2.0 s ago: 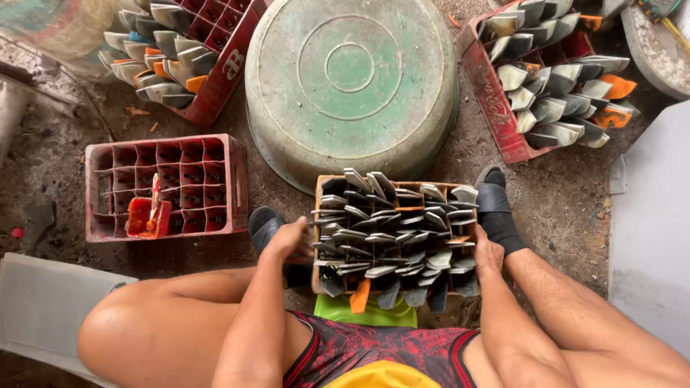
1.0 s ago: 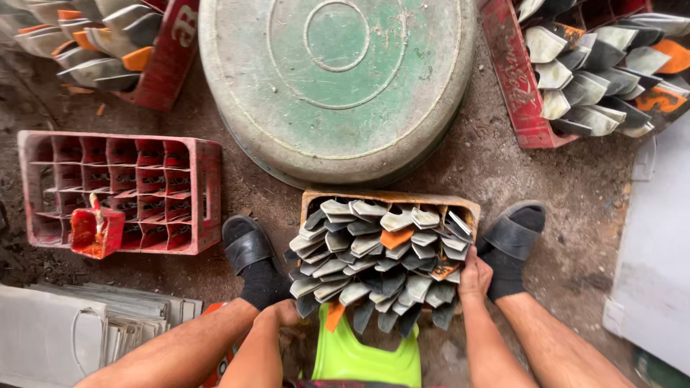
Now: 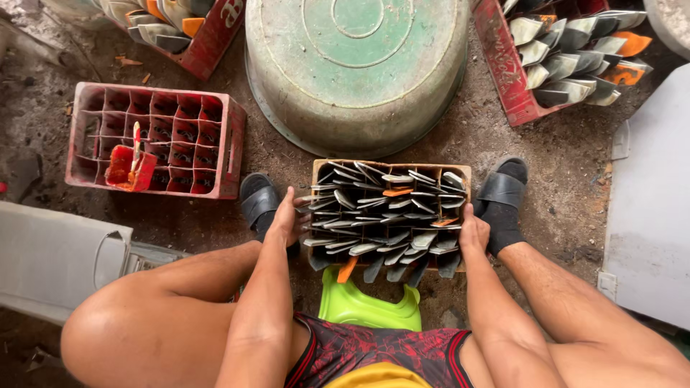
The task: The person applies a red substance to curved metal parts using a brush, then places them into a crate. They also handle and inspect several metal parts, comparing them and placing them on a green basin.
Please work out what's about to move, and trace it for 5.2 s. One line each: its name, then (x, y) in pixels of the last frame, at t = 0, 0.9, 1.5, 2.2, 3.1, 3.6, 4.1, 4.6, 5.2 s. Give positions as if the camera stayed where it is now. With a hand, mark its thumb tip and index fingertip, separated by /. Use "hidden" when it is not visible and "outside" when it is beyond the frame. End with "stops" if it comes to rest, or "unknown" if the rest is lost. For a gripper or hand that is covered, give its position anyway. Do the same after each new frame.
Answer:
left hand: (290, 189)/(313, 200) (322, 130)/(327, 127) (364, 199)/(347, 167) (329, 165)/(319, 151) (355, 193)/(338, 160) (354, 185)/(346, 155) (344, 175)/(330, 147) (346, 174)/(335, 144) (422, 170)/(406, 162)
right hand: (467, 197)/(463, 215) (559, 150)/(540, 156) (467, 125)/(468, 122) (429, 105)/(433, 108) (469, 180)/(479, 171) (464, 177)/(432, 163) (460, 181)/(438, 159) (452, 178)/(437, 165) (445, 177)/(431, 163)

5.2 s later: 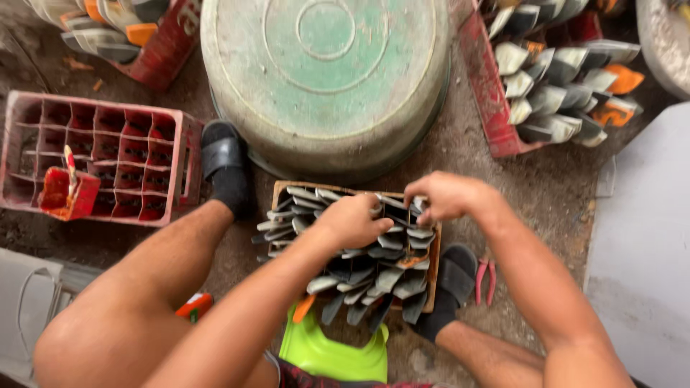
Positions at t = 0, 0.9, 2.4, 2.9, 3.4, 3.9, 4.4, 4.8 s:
pair of curved gray metal blades: hidden (429, 198) (405, 196) (417, 170) (446, 189) (411, 268) (392, 249) (416, 206)
left hand: (392, 222)/(377, 209) (441, 222)/(420, 213) (416, 196)/(399, 199) (426, 174)/(412, 172) (447, 249)/(430, 194) (398, 384)/(338, 277) (353, 285)/(314, 239) (423, 274)/(392, 230)
right hand: (420, 224)/(406, 205) (411, 192)/(406, 182) (433, 208)/(423, 186) (438, 182)/(431, 169) (481, 181)/(445, 117) (518, 255)/(523, 140) (526, 214)/(504, 119) (450, 206)/(431, 104)

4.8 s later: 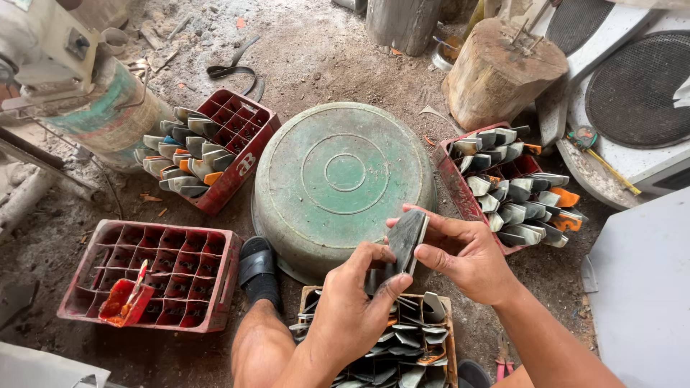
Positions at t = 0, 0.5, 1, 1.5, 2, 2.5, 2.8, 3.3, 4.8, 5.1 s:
pair of curved gray metal blades: (401, 250) (415, 241) (418, 255) (434, 277) (425, 286) (422, 294) (417, 289) (418, 300) (413, 284) (405, 289)
left hand: (407, 277)/(390, 259) (415, 315)/(394, 244) (414, 258)/(406, 245) (441, 291)/(447, 279) (444, 308)/(445, 281) (432, 307)/(437, 287) (433, 303)/(447, 297) (435, 309)/(439, 292) (391, 259)/(421, 297) (382, 260)/(423, 295)
right hand: (418, 250)/(404, 206) (434, 223)/(426, 188) (447, 241)/(452, 177) (435, 281)/(461, 190) (432, 290)/(437, 197) (451, 241)/(424, 230) (425, 259)/(425, 197) (411, 282)/(413, 211) (425, 246)/(412, 207) (402, 256)/(402, 218)

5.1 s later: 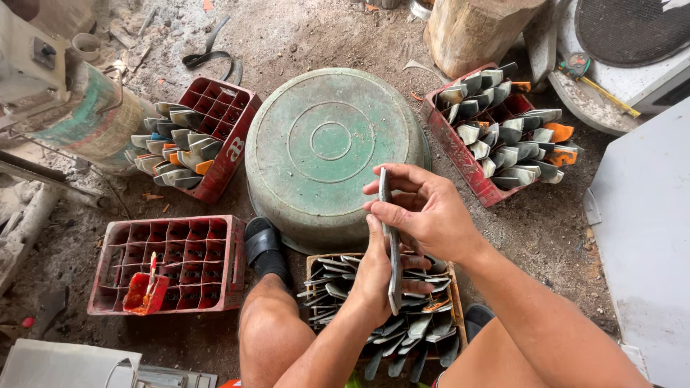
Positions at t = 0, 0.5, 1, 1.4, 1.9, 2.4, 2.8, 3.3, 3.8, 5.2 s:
pair of curved gray metal blades: (390, 241) (396, 246) (405, 246) (410, 244) (407, 255) (331, 238) (327, 240) (363, 240) (390, 239) (390, 245)
single curved gray metal blade: hidden hidden hidden hidden hidden (429, 247) (435, 228) (450, 187) (406, 225) (397, 245)
left hand: (367, 218)/(410, 246) (392, 221)/(404, 262) (409, 226)/(408, 266) (398, 223)/(412, 258) (398, 241)/(426, 254) (337, 234)/(362, 209) (329, 237)/(359, 204) (368, 244)/(371, 214) (397, 249)/(394, 219) (402, 246)/(405, 240)
right hand: (379, 208)/(378, 171) (402, 187)/(389, 187) (447, 149)/(413, 191) (446, 148)/(414, 189) (455, 155)/(426, 166) (433, 241)/(431, 235) (407, 232)/(404, 224) (427, 169)/(427, 137) (406, 223)/(394, 181) (399, 253)/(387, 156)

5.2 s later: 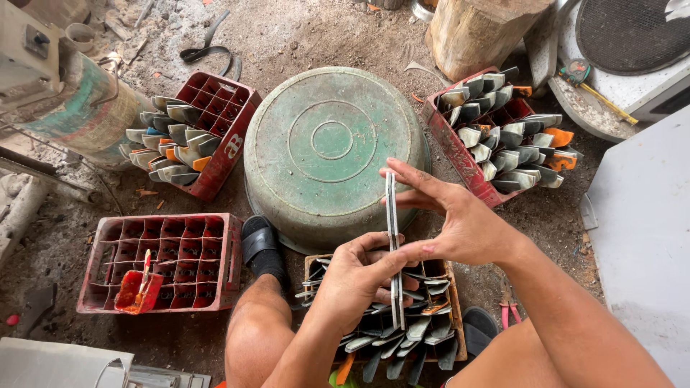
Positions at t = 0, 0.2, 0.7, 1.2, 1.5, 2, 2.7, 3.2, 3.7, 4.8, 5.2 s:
pair of curved gray metal blades: (391, 250) (397, 258) (392, 256) (396, 258) (404, 242) (401, 239) (405, 232) (414, 229) (414, 236) (390, 240) (385, 251)
single curved gray metal blade: (398, 250) (403, 258) (397, 255) (402, 258) (411, 243) (409, 238) (413, 232) (423, 227) (422, 234) (397, 240) (391, 251)
left hand: (403, 250)/(405, 244) (408, 255)/(410, 245) (403, 252)/(407, 244) (409, 251)/(405, 244) (404, 269)/(419, 251) (408, 275)/(407, 236) (412, 269)/(410, 233) (404, 259)/(432, 243) (408, 269)/(424, 254) (371, 229)/(404, 245) (367, 224)/(398, 254)
right hand: (401, 259)/(390, 158) (398, 250)/(384, 175) (390, 249)/(375, 183) (392, 251)/(379, 188) (405, 250)/(398, 187) (396, 248)/(393, 162) (409, 202)/(394, 183) (430, 193)/(410, 166) (426, 193)/(406, 170) (384, 227)/(387, 149) (378, 240)/(378, 167)

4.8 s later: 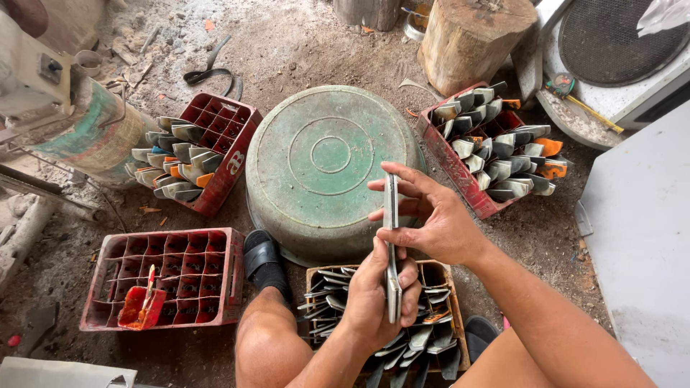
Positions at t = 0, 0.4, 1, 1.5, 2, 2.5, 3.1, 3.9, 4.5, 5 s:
pair of curved gray metal blades: (389, 248) (385, 259) (395, 254) (382, 228) (386, 246) (388, 255) (395, 243) (410, 253) (318, 250) (303, 166)
single curved gray metal blade: (396, 248) (390, 259) (400, 254) (386, 228) (389, 246) (392, 255) (398, 242) (413, 252) (320, 248) (306, 165)
left hand: (371, 239)/(403, 253) (368, 234)/(398, 262) (386, 243)/(404, 272) (357, 229)/(383, 246) (337, 230)/(387, 264) (351, 239)/(391, 274) (376, 252)/(396, 271) (427, 287)/(388, 280) (349, 329)/(298, 270) (346, 337)/(340, 316)
right hand: (383, 235)/(383, 162) (377, 248)/(374, 179) (440, 205)/(387, 181) (419, 158)/(377, 190) (424, 151)/(396, 205) (387, 166)/(392, 216) (417, 146)/(398, 208) (404, 164)/(431, 199) (343, 252)/(339, 251) (308, 164)/(310, 163)

